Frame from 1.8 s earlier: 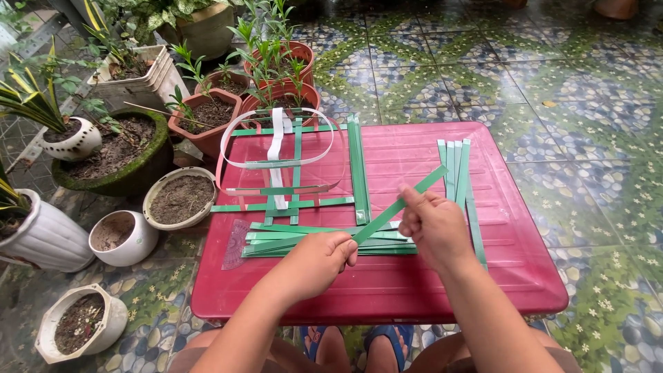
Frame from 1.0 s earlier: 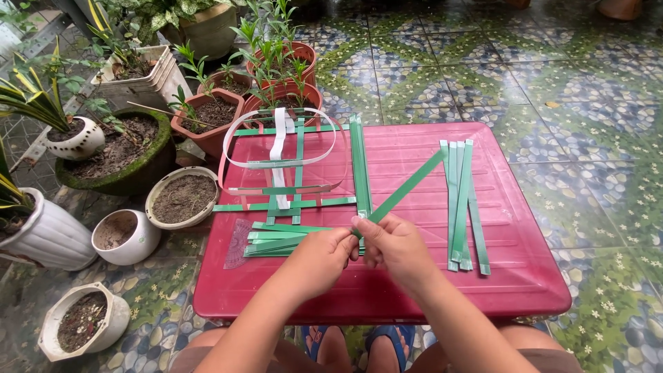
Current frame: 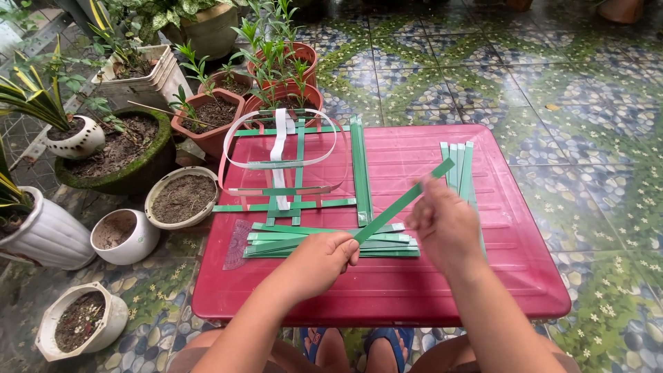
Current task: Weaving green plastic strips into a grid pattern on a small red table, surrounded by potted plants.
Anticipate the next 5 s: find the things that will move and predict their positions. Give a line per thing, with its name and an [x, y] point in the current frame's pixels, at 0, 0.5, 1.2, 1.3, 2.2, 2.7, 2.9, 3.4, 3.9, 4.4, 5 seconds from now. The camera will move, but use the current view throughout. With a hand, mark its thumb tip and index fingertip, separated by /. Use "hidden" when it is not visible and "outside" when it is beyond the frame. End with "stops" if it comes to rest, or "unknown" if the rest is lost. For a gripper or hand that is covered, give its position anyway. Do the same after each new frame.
green plastic strip: [381, 220] [382, 225] [389, 225] [379, 212] [462, 203] [464, 197] stops
dark green plastic strip: hidden hidden hidden hidden [336, 235] [335, 241] [335, 240] [333, 235] [341, 239] [346, 222] [361, 225]
small pink tool: [425, 181] [392, 199] [452, 171] [460, 169] [461, 199] [480, 189] [460, 193] [450, 196] [444, 198] [421, 203] [373, 222]
left hand: [352, 242]/[353, 267] [354, 242]/[355, 267] [352, 245]/[355, 267] [354, 244]/[363, 258] [337, 249]/[340, 231] [326, 252]/[325, 243] [327, 250]/[325, 242] [324, 241]/[328, 237] [333, 243]/[333, 239] [343, 226]/[347, 218] [350, 234]/[361, 239]
right hand: [423, 179]/[421, 198] [396, 195]/[400, 210] [455, 168]/[452, 183] [461, 173]/[457, 176] [446, 213]/[447, 213] [463, 195]/[466, 197] [446, 199]/[446, 198] [435, 201]/[432, 199] [429, 203]/[426, 202] [421, 203]/[408, 195] [371, 228]/[367, 221]

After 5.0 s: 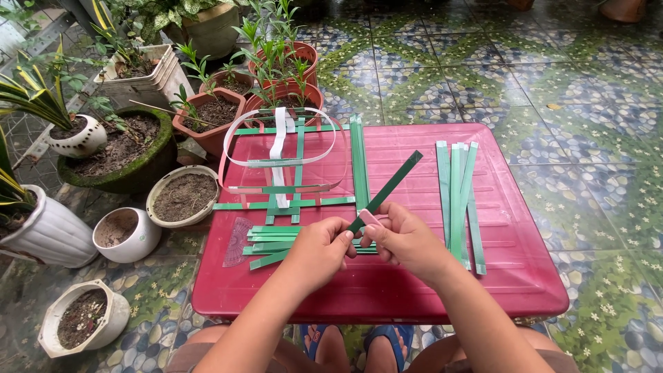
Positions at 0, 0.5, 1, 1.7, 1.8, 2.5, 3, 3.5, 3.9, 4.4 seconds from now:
dark green plastic strip: [358, 223] [365, 223] [373, 223] [368, 228] [360, 222] [371, 226] [370, 222] [372, 223] [371, 228] [367, 223]
small pink tool: [370, 220] [357, 225] [364, 217] [423, 184] [411, 188] [397, 197] [393, 198] [370, 210] [419, 182] [346, 225]
left hand: [348, 232]/[359, 236] [354, 233]/[360, 250] [355, 234]/[359, 251] [344, 240]/[348, 260] [341, 237]/[346, 256] [349, 239]/[351, 260] [350, 236]/[353, 258] [349, 236]/[353, 255] [349, 239]/[352, 260] [348, 236]/[352, 254]
right hand: [368, 225]/[365, 219] [361, 225]/[357, 236] [366, 215]/[370, 231] [425, 179]/[429, 197] [413, 186]/[416, 204] [401, 193]/[411, 211] [395, 195]/[402, 217] [375, 205]/[385, 228] [423, 179]/[432, 198] [350, 222]/[361, 243]

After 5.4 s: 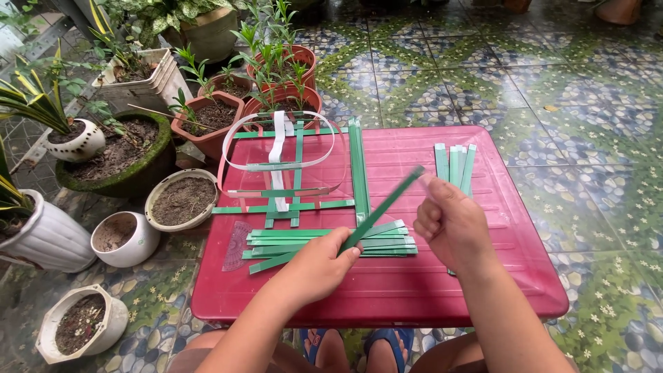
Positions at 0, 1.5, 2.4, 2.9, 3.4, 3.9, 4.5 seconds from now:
small pink tool: [426, 181] [419, 181] [414, 187] [351, 224] [409, 190] [350, 225] [413, 187]
left hand: [355, 250]/[356, 253] [353, 242]/[357, 262] [356, 247]/[359, 269] [355, 242]/[359, 263] [356, 246]/[360, 268] [356, 242]/[358, 264] [356, 248]/[361, 269]
right hand: [427, 181]/[424, 189] [420, 184]/[422, 201] [417, 184]/[423, 202] [357, 224]/[364, 241] [412, 187]/[420, 208] [357, 227]/[360, 242] [417, 185]/[421, 204]

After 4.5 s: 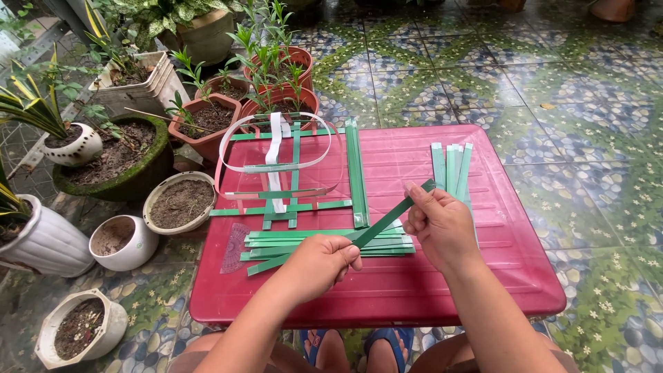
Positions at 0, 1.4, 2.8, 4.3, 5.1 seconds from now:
dark green plastic strip: [371, 233] [305, 213] [375, 228] [375, 232] [372, 226]
small pink tool: [409, 186] [407, 208] [362, 221] [413, 185] [377, 205]
left hand: [353, 248]/[358, 269] [327, 209]/[334, 203] [358, 242]/[366, 264] [354, 246]/[357, 271] [354, 242]/[357, 266]
right hand: [413, 185]/[418, 204] [404, 214]/[402, 225] [368, 216]/[373, 235] [415, 183]/[423, 203] [380, 202]/[389, 221]

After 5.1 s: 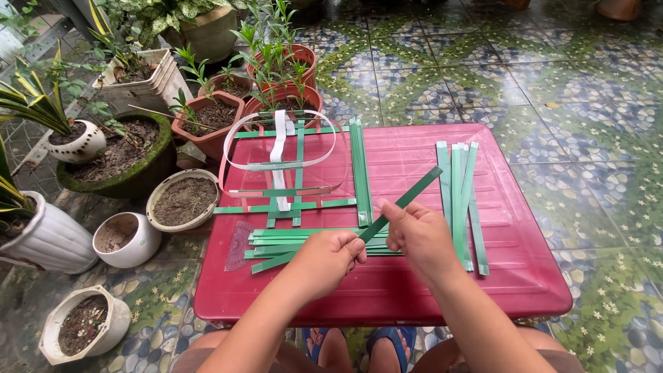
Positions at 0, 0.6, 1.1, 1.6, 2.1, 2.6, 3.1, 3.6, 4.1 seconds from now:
small pink tool: [382, 203] [414, 184] [387, 201] [440, 179] [358, 221] [420, 185] [374, 209] [398, 199] [430, 179]
left hand: [359, 240]/[362, 265] [358, 244]/[361, 267] [358, 244]/[362, 268] [352, 241]/[363, 266] [356, 236]/[360, 248] [356, 240]/[355, 258] stops
right hand: [386, 201]/[394, 220] [416, 183]/[418, 204] [392, 199]/[400, 217] [440, 175]/[434, 188] [360, 220]/[363, 236] [422, 182]/[432, 206] [383, 207]/[384, 227] [399, 194]/[407, 220] [428, 180]/[427, 197]

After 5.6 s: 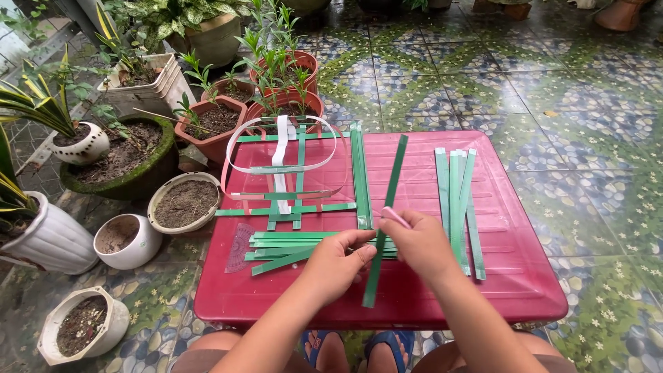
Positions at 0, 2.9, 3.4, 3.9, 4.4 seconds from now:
dark green plastic strip: [385, 221] hidden [392, 203] stops
small pink tool: [395, 217] [380, 207] [382, 209] [385, 211] [404, 200]
left hand: [372, 248]/[374, 237] [433, 270]/[430, 255] unknown
right hand: [381, 223]/[382, 226] [376, 218]/[370, 205] [376, 213]/[373, 209] [380, 212]/[375, 227] [397, 213]/[394, 204]

